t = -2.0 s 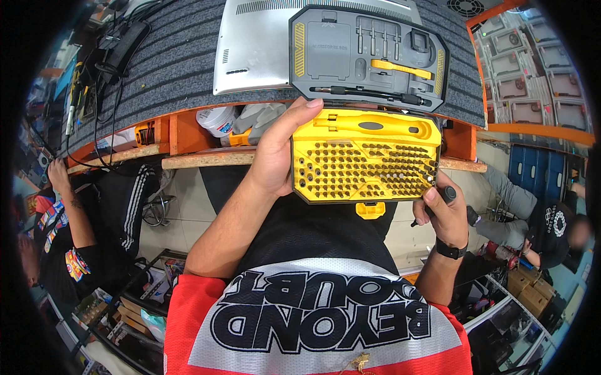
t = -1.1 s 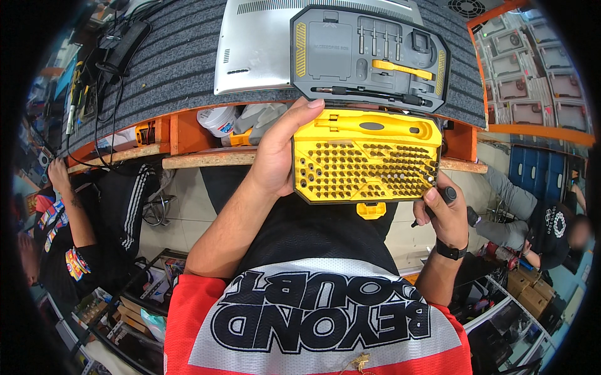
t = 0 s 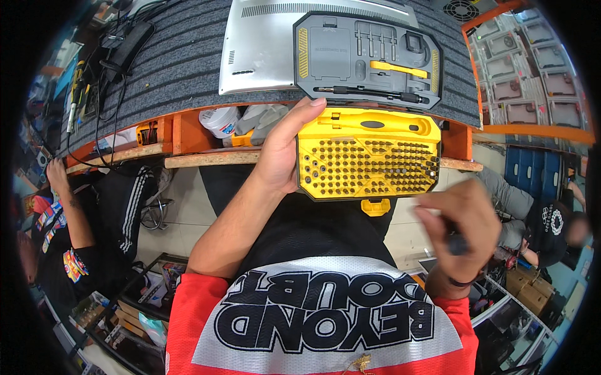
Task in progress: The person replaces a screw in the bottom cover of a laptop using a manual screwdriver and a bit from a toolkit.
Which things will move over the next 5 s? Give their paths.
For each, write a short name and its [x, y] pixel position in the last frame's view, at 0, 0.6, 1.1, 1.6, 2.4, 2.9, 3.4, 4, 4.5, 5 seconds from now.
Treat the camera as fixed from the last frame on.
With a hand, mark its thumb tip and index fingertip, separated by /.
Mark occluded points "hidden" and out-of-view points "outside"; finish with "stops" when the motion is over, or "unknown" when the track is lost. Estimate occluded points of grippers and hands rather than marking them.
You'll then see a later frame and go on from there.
black and yellow screwdriver bit case: [369, 116] [369, 112] [373, 113] [412, 83] [455, 46] [471, 63] [468, 50] [463, 29] stops
black-handled screwdriver: [454, 244] [375, 224] [359, 220] [520, 187] [492, 135] [501, 130] [519, 165] [501, 91] [451, 12] [451, 14]
small metal screwdriver bit: hidden hidden hidden [503, 170] [485, 109] hidden hidden hidden hidden hidden
left hand: [319, 98]/[338, 101] [325, 96]/[351, 95] [328, 103]/[355, 95] [376, 63]/[388, 56] [457, 24]/[436, 18] [451, 72]/[462, 38] [454, 64]/[473, 46] [440, 47]/[435, 38] outside outside
right hand: [418, 207]/[431, 190] [353, 202]/[354, 192] [348, 203]/[349, 198] [515, 173]/[511, 170] [494, 111]/[486, 110] [498, 111]/[492, 111] [521, 150]/[518, 151] [470, 73]/[466, 67] outside outside/[422, 4]

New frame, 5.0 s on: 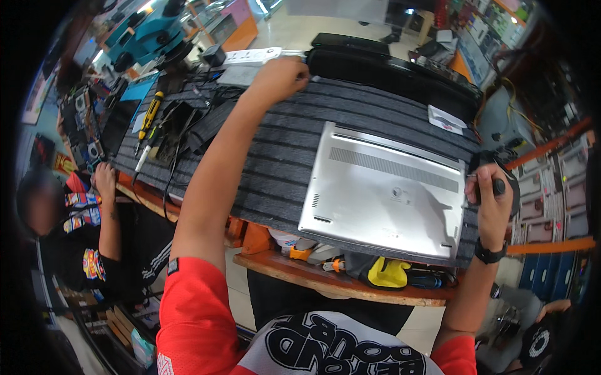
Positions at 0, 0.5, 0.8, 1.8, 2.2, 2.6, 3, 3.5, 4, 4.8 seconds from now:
black-handled screwdriver: [491, 188] [469, 250] [460, 250] [454, 246] [452, 245] [454, 243] [479, 233] [476, 231] [377, 307] [386, 258]
small metal screwdriver bit: hidden [441, 200] [435, 198] [432, 197] [433, 197] [435, 199] [458, 189] [406, 232] [348, 269] [342, 252]
left hand: [306, 80]/[303, 75] [414, 183]/[420, 184] [406, 186]/[416, 186] [405, 186]/[414, 183] [405, 188]/[412, 183] [409, 190]/[415, 186] [358, 137]/[356, 134] [268, 157]/[269, 150] [338, 269]/[347, 266] [325, 250]/[334, 246]
right hand: [478, 169]/[472, 175] [443, 212]/[456, 200] [441, 220]/[453, 201] [436, 216]/[449, 199] [435, 216]/[449, 199] [435, 213]/[451, 200] [457, 198]/[468, 191] [447, 208]/[454, 202] [348, 282]/[349, 275] [489, 221]/[443, 260]

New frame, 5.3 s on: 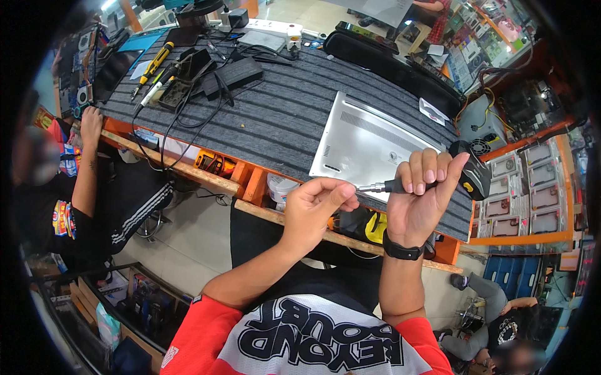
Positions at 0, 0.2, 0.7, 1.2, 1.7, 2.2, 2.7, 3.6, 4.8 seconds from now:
black-handled screwdriver: [402, 187] [404, 186] [422, 178] [468, 143] [469, 151] [484, 168] [483, 166] [480, 150] [471, 134]
small metal screwdriver bit: [359, 190] [361, 185] [373, 170] [436, 147] [436, 155] [444, 165] [445, 163] [443, 155] [448, 146]
tiny laptop screw: hidden hidden hidden hidden hidden [424, 167] [422, 164] [440, 155] [446, 147]
left hand: [347, 188]/[350, 189] [349, 184]/[353, 189] [363, 167]/[365, 168] [290, 111]/[288, 108] [336, 101]/[334, 98] [420, 159]/[420, 163] [420, 159]/[419, 164] [413, 164]/[411, 156] [401, 194]/[412, 177]
right hand: [469, 157]/[442, 179] [471, 171]/[441, 185] [422, 172]/[434, 140] [472, 142]/[487, 128] [478, 154]/[487, 136] [486, 177]/[514, 159] [480, 174]/[512, 156] [475, 153]/[501, 140] [470, 135]/[490, 123]

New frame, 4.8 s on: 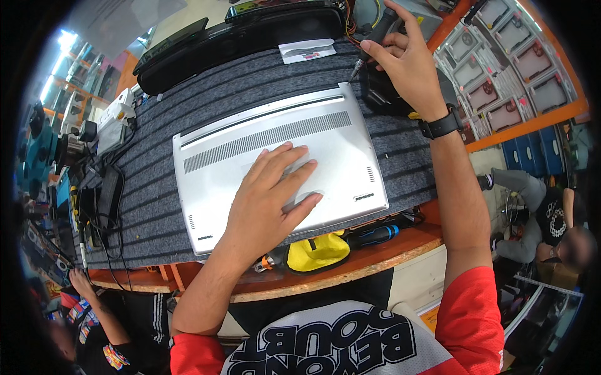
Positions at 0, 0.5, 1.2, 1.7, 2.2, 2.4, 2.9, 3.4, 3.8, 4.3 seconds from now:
black-handled screwdriver: [375, 39] [371, 37] [367, 36] [365, 37] [363, 37] [363, 36] [364, 37] [366, 37] [367, 36] [362, 38]
right hand: [371, 42]/[395, 5] [367, 44]/[389, 1] [363, 45]/outside [366, 47]/outside [361, 48]/outside [360, 50]/outside [365, 49]/outside [369, 49]/outside [368, 48]/outside [362, 49]/outside

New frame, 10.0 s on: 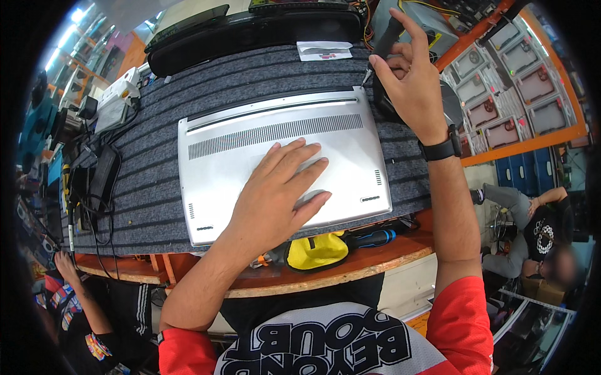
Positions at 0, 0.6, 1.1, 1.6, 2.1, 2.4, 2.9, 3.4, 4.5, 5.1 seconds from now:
right hand: [373, 59]/[395, 16] [374, 59]/[394, 15] [377, 61]/[395, 17] [376, 60]/[394, 13] [376, 63]/[396, 16] [373, 61]/[393, 14] [391, 58]/[404, 21] [388, 57]/[405, 22] [382, 63]/[398, 18] [380, 59]/[399, 17]

